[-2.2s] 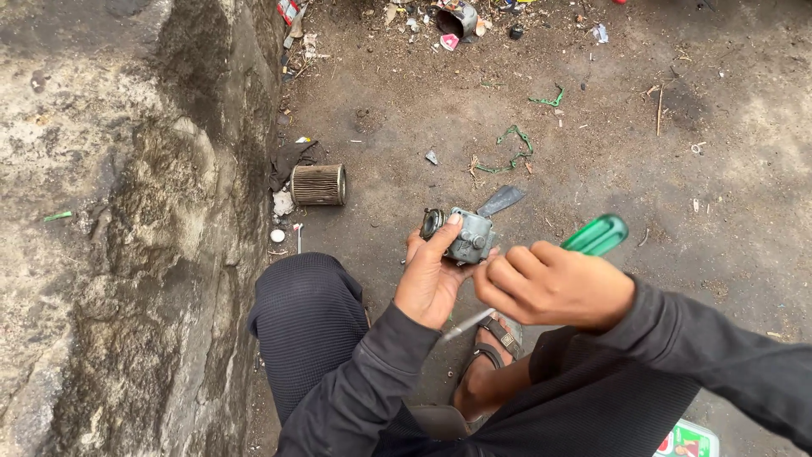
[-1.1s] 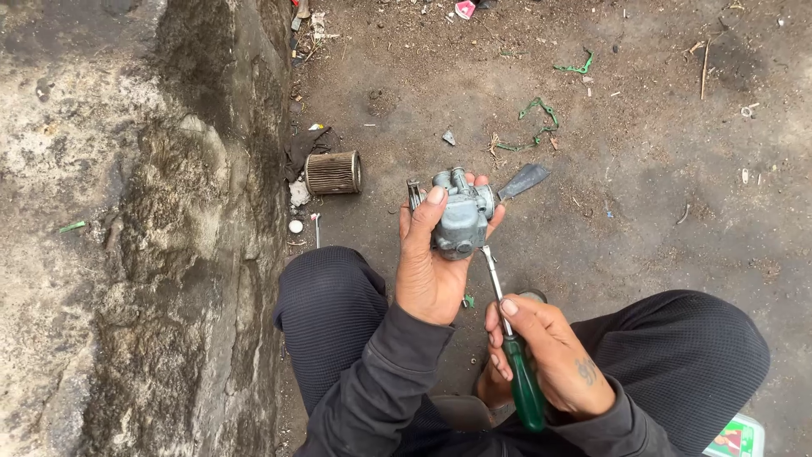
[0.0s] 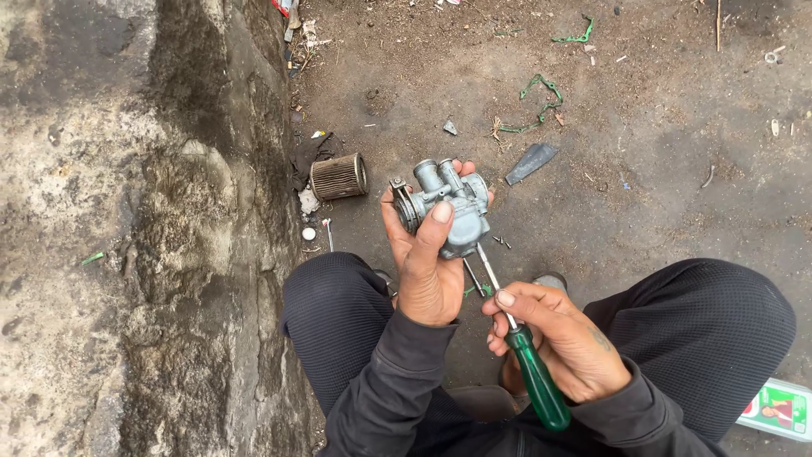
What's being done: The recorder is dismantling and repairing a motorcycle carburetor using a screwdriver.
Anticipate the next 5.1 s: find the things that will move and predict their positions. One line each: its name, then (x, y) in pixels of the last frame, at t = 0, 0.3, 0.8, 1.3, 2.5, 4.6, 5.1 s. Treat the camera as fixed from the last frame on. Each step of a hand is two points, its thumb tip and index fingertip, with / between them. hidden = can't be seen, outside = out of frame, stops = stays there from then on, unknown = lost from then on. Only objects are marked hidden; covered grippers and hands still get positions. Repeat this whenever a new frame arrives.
grey metal carburetor body: (443, 203) (451, 204) (458, 215) (466, 257) (426, 237) (391, 202) (369, 180)
green-handled screwdriver: (518, 334) (516, 335) (523, 311) (535, 310) (505, 279) (526, 264) (506, 211)
grey carburetor float bowl: (463, 230) (469, 236) (451, 247) (468, 299) (423, 267) (388, 218) (368, 199)
left hand: (446, 208)/(412, 168) (456, 214)/(419, 169) (431, 220)/(438, 185) (439, 269)/(443, 216) (384, 238)/(417, 191) (380, 174)/(384, 169) (346, 171)/(354, 161)
right hand: (510, 296)/(492, 310) (501, 301)/(503, 308) (505, 270)/(479, 266) (500, 282)/(482, 282) (490, 247)/(488, 247) (510, 251)/(505, 255) (497, 205)/(499, 207)

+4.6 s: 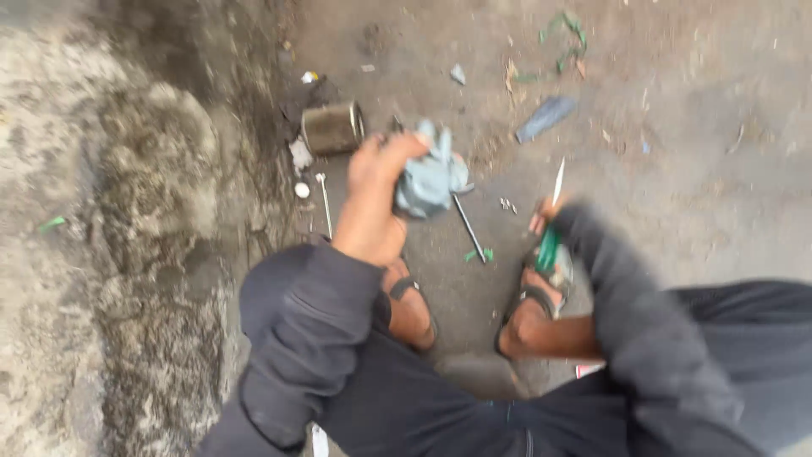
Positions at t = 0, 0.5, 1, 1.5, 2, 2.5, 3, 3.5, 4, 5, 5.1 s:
grey metal carburetor body: (429, 171) (400, 142) (417, 148) (435, 172) (468, 173) (511, 180) (503, 185) (505, 188) (503, 203) (528, 222) (529, 221)
green-handled screwdriver: (553, 222) (544, 172) (574, 229) (587, 174) (639, 282) (663, 304) (733, 320) (607, 248) (563, 188) (552, 190) (552, 190)
grey carburetor float bowl: (425, 190) (399, 163) (443, 171) (467, 167) (492, 160) (560, 156) (548, 167) (547, 173) (547, 195) (572, 240) (574, 239)
left hand: (417, 139)/(421, 130) (374, 131)/(383, 118) (416, 152)/(403, 106) (402, 172)/(409, 147) (440, 187)/(470, 127) (507, 166)/(530, 140) (505, 174)/(522, 143) (499, 179)/(531, 143) (493, 196)/(537, 154) (524, 220)/(526, 188) (526, 217)/(529, 190)
right hand: (537, 208)/(531, 212) (536, 164)/(537, 166) (589, 284)/(577, 236) (555, 226)/(543, 210) (582, 292)/(645, 251) (635, 306)/(621, 284) (625, 290)/(617, 269) (593, 259)/(596, 246) (562, 193)/(557, 207) (554, 285)/(572, 195) (559, 283)/(575, 193)

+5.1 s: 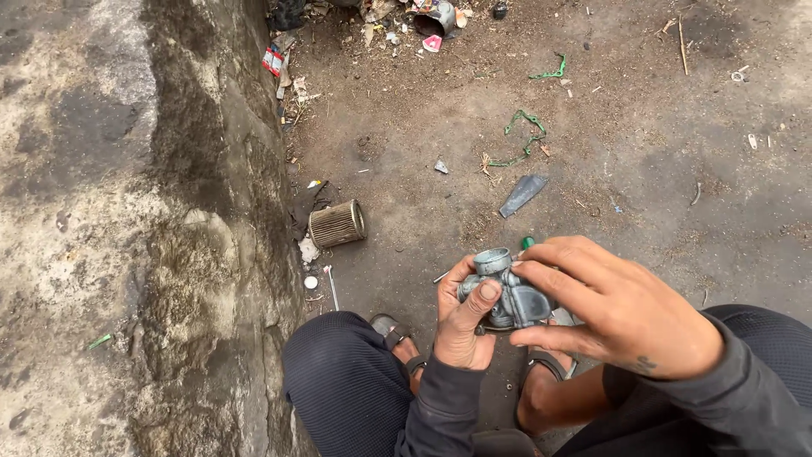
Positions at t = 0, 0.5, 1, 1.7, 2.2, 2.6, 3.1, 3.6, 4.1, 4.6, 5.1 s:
grey metal carburetor body: (496, 291) (475, 290) (454, 279) (446, 270) (442, 273) (435, 291) (425, 291) (438, 325) (514, 386) outside (491, 385)
grey carburetor float bowl: (532, 303) (637, 217) (542, 239) (540, 259) (539, 267) (552, 301) stops
left hand: (491, 288)/(493, 263) (442, 268)/(479, 256) (416, 264)/(463, 247) (395, 262)/(440, 240) (397, 261)/(443, 243) (380, 283)/(425, 251) (378, 281)/(406, 268) (384, 301)/(417, 286) (444, 401)/(473, 297) outside (522, 426)/(516, 352)
right hand: (525, 345)/(521, 264) (638, 281)/(631, 204) (544, 240)/(537, 228) (530, 263)/(534, 254) (533, 274)/(569, 259) (543, 238)/(576, 231) (580, 170)/(565, 170) (440, 385)/(450, 286) (483, 393)/(547, 333) outside (581, 252)/(574, 241)

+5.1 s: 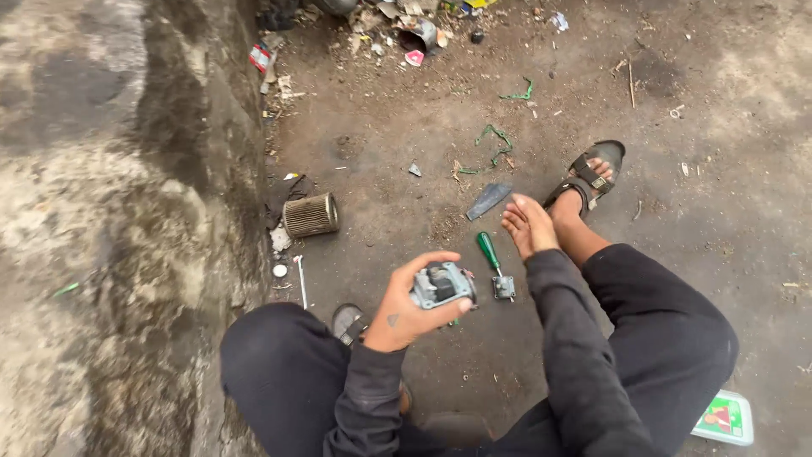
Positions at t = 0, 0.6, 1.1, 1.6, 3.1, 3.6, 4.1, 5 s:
grey metal carburetor body: (443, 286) (424, 256) (435, 271) (473, 272) (496, 321) (479, 263) (483, 247) (484, 247)
green-handled screwdriver: (495, 263) (498, 261) (537, 207) (721, 300) (620, 343) (592, 401) (570, 386) (546, 389)
left hand: (467, 312)/(463, 260) (448, 266)/(427, 235) (459, 282)/(444, 239) (500, 279)/(471, 227) (508, 336)/(498, 286) (501, 295)/(507, 277) (493, 279)/(509, 262) (473, 289)/(510, 266)
right hand: (518, 214)/(512, 206) (485, 259)/(500, 249) (528, 199)/(537, 193) (804, 276)/(781, 283) (779, 317)/(740, 302) (633, 426)/(610, 399) (598, 389)/(571, 374) (571, 381)/(541, 372)

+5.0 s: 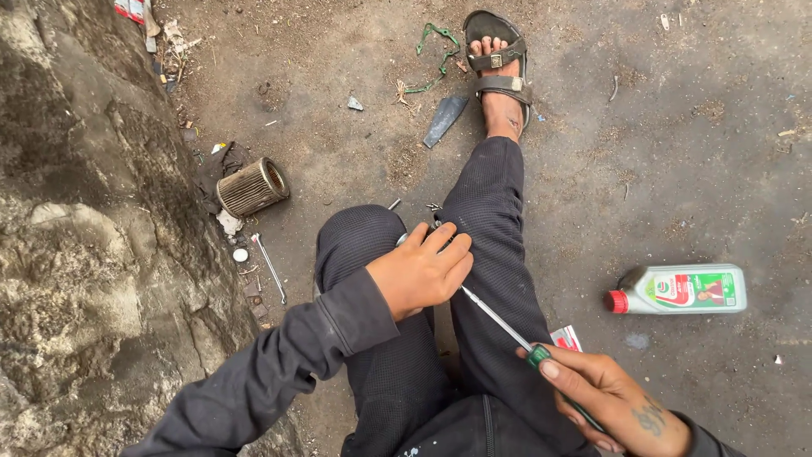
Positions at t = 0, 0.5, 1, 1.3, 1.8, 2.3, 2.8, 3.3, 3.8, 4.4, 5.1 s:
grey metal carburetor body: (434, 232) (433, 236) (436, 237) (440, 277) (529, 323) (370, 197) (360, 196) (314, 168) (306, 168) (310, 164) (286, 154)
green-handled screwdriver: (535, 353) (535, 362) (542, 357) (628, 332) (686, 138) (504, 134) (479, 46) (517, 185) (530, 187) (514, 191) (523, 186)
left hand: (431, 283)/(466, 252) (418, 295)/(468, 259) (424, 291)/(460, 266) (434, 296)/(466, 247) (565, 334)/(610, 274) (413, 212)/(376, 142) (391, 214)/(345, 143) (318, 190)/(283, 129) (304, 158)/(283, 123) (311, 160)/(294, 124) (348, 190)/(340, 152)
right hand: (552, 367)/(521, 355) (538, 388)/(533, 363) (550, 386)/(556, 337) (622, 367)/(621, 348) (656, 186)/(633, 171) (510, 145)/(512, 141) (471, 70)/(484, 73) (557, 196)/(537, 169) (563, 215)/(554, 167) (552, 220)/(540, 166) (566, 203)/(543, 156)

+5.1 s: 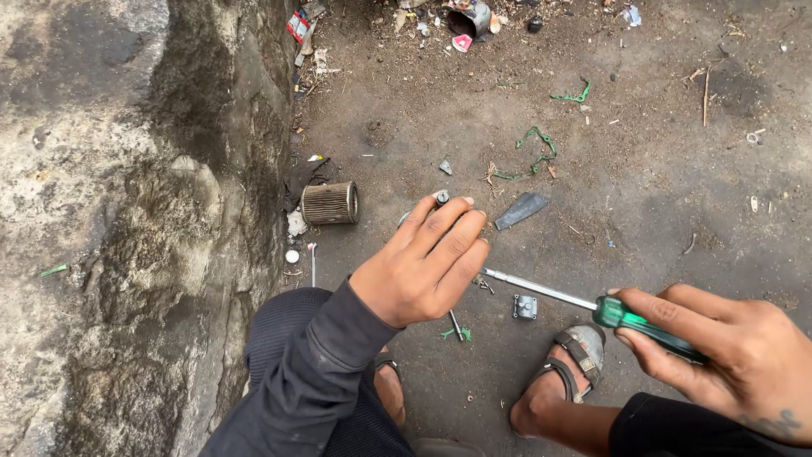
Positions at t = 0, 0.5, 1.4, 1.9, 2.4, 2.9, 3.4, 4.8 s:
grey metal carburetor body: (438, 222) (451, 235) (475, 258) (461, 240) (466, 269) (468, 273) (472, 269) (483, 282)
green-handled screwdriver: (603, 308) (592, 308) (590, 334) (581, 336) (585, 336) (578, 346) (597, 342) (577, 340)
left hand: (470, 263)/(480, 237) (470, 270)/(483, 243) (476, 271)/(493, 249) (482, 280)/(498, 257) (472, 293)/(489, 268) (474, 285)/(490, 261) (470, 275)/(487, 251) (485, 280)/(501, 260)
right hand: (638, 339)/(629, 291) (629, 348)/(606, 291) (620, 370)/(607, 320) (606, 372)/(599, 319) (612, 374)/(608, 321) (623, 376)/(596, 342) (615, 387)/(623, 335) (624, 389)/(579, 322)

